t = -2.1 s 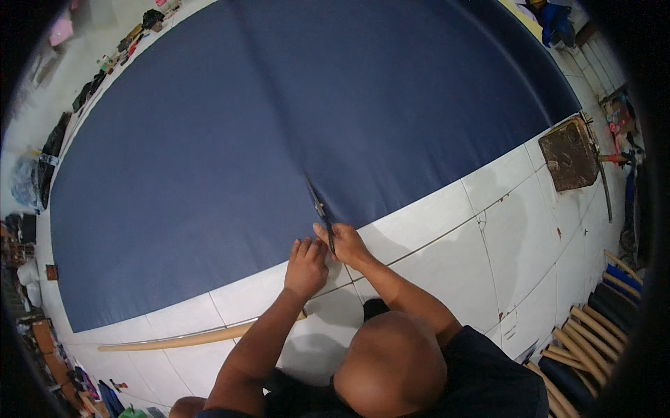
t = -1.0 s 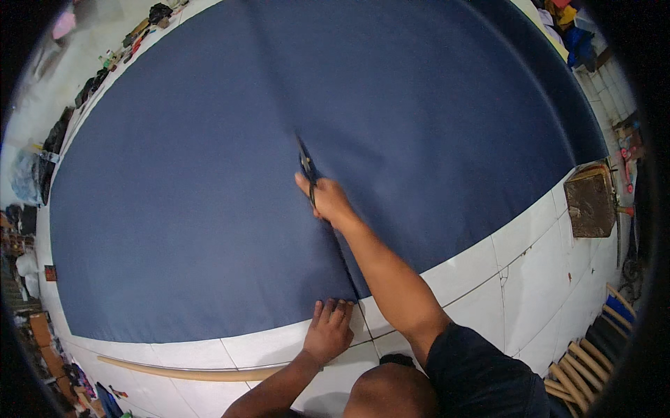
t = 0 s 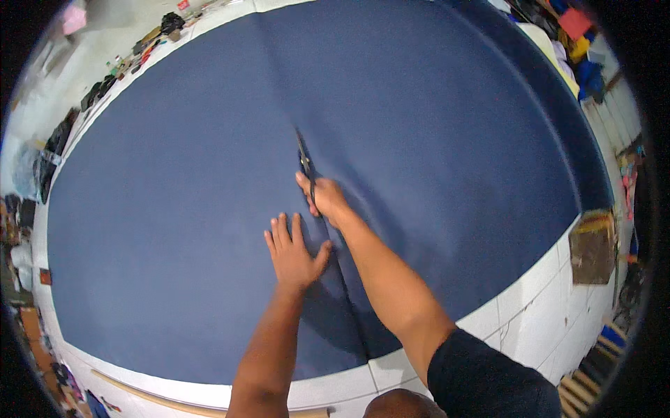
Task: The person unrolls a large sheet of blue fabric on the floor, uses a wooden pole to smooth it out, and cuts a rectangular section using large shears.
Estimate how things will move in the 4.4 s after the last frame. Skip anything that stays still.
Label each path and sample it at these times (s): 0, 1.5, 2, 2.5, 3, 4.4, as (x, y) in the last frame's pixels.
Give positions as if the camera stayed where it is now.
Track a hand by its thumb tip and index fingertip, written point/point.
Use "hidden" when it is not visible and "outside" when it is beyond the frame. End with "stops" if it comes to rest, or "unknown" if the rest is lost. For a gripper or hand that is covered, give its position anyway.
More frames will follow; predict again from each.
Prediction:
large black shears: (306, 164) (293, 103) (302, 127) (285, 76) (273, 37) (373, 168)
left hand: (325, 244)/(296, 217) (298, 202)/(280, 198) (269, 94)/(255, 84) (270, 96)/(257, 88) (273, 106)/(260, 97) (248, 82)/(238, 72)
right hand: (296, 175)/(307, 196) (280, 90)/(291, 110) (279, 99)/(291, 116) (269, 56)/(280, 69) (263, 30)/(271, 39) (381, 165)/(403, 157)

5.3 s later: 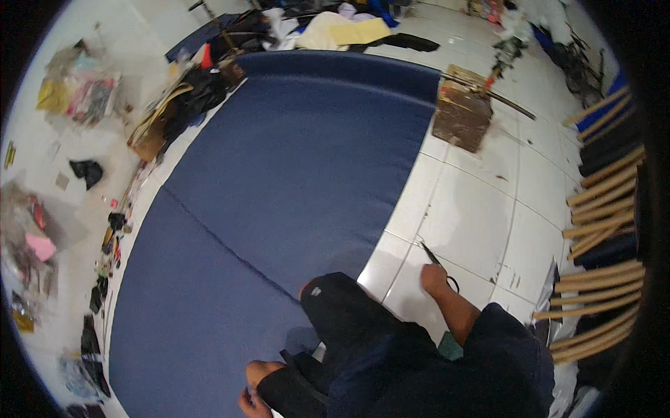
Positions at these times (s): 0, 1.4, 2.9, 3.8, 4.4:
large black shears: (435, 262) hidden (455, 279) stops
large blue fabric sheet: (304, 172) (290, 93) (201, 193) (134, 300) (119, 347)
left hand: (261, 379)/(252, 377) (216, 85)/(231, 113) (88, 237)/(95, 235) (83, 333)/(86, 328) (91, 371)/(92, 366)
right hand: (429, 276)/(432, 274) (262, 75)/(269, 74) (119, 384)/(132, 383) outside outside

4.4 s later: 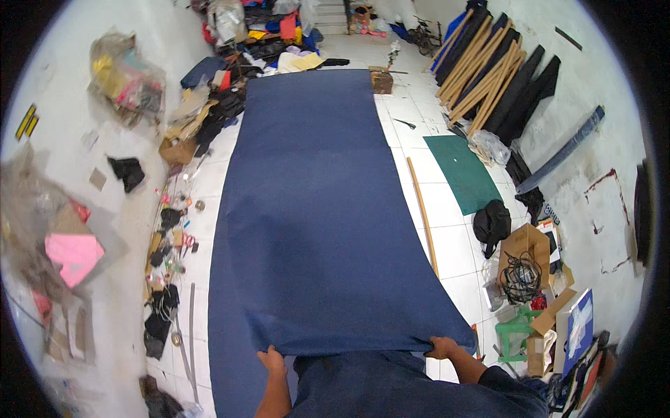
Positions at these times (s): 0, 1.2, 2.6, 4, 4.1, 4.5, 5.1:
large blue fabric sheet: (319, 214) (306, 339) outside outside outside (326, 409) outside
left hand: (272, 346)/(264, 346) outside outside (289, 411)/(291, 409) outside/(280, 417) outside outside
right hand: (424, 357)/(430, 343) outside outside outside outside outside outside

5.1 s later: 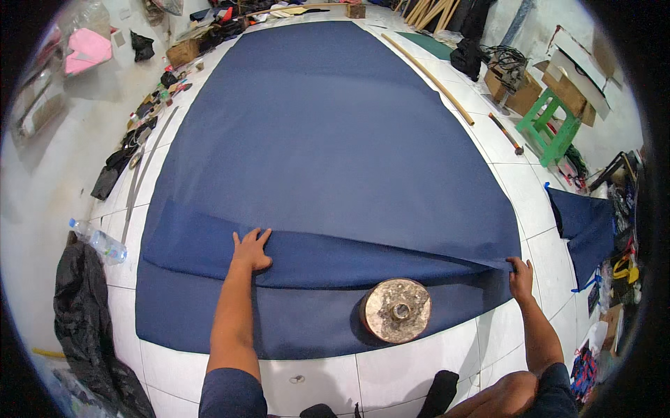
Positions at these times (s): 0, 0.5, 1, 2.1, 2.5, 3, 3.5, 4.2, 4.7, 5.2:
large blue fabric sheet: (325, 152) (322, 160) (309, 165) (356, 181) (361, 212) (362, 209) (418, 209) (387, 204) (415, 227) (346, 251)
worn red metal can: (396, 310) (396, 310) (396, 310) (390, 308) (411, 365) (407, 403) (411, 398) stops
left hand: (266, 259)/(267, 227) (224, 275)/(222, 264) (208, 326)/(205, 314) (229, 312)/(238, 320) (236, 324)/(239, 329) (228, 325)/(232, 326) (241, 332)/(241, 335) (239, 339)/(237, 342) (228, 342)/(232, 344) (210, 340)/(216, 347)
right hand: (513, 274)/(509, 260) (506, 286)/(501, 272) (508, 270)/(507, 255) (386, 317)/(390, 296) (410, 374)/(416, 356) (412, 391)/(412, 375) (465, 300)/(473, 282) (486, 295)/(492, 282) (511, 277)/(517, 274) (495, 276)/(502, 263)

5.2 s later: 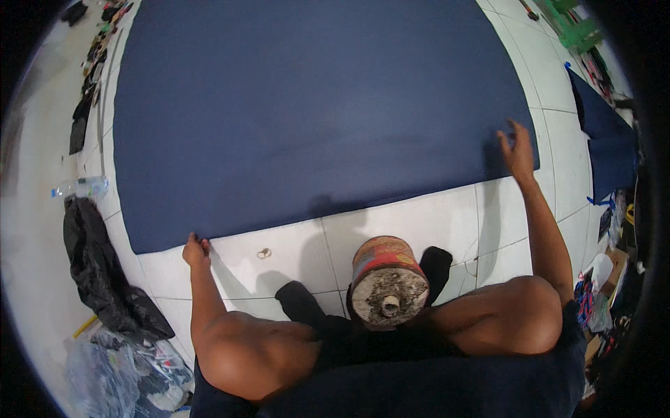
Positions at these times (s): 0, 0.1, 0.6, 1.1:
large blue fabric sheet: (314, 99) (313, 101) (282, 101) (263, 96)
worn red metal can: (387, 283) (387, 283) (386, 280) (363, 188)
right hand: (503, 140)/(512, 126) (454, 174)/(458, 156) (409, 302)/(403, 287) (379, 203)/(384, 180)

